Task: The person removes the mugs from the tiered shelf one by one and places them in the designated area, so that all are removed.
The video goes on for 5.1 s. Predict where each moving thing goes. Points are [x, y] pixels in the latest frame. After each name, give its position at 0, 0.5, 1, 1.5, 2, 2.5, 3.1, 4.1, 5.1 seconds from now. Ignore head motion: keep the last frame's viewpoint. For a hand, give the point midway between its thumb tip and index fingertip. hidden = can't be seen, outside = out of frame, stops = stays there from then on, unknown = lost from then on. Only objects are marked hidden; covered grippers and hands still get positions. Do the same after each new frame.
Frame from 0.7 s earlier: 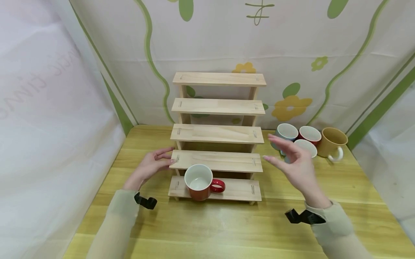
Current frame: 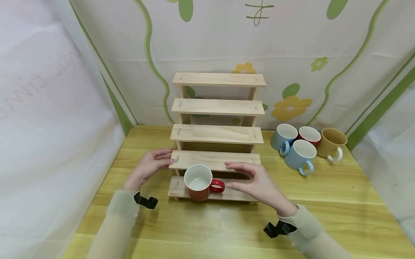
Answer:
red mug with white interior: [199, 182] [199, 182] [199, 182] [199, 182] [200, 185] [222, 171] [254, 151] [310, 142] [341, 155]
right hand: [227, 178] [214, 185] [214, 187] [215, 191] [218, 190] [243, 179] [276, 164] [330, 156] [359, 169]

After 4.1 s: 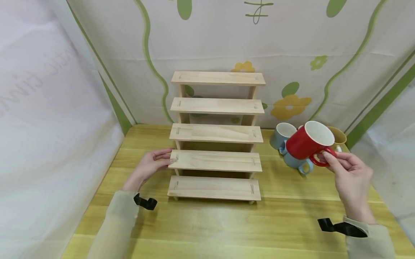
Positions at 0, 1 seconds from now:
red mug with white interior: [309, 141] [341, 153]
right hand: [330, 155] [359, 168]

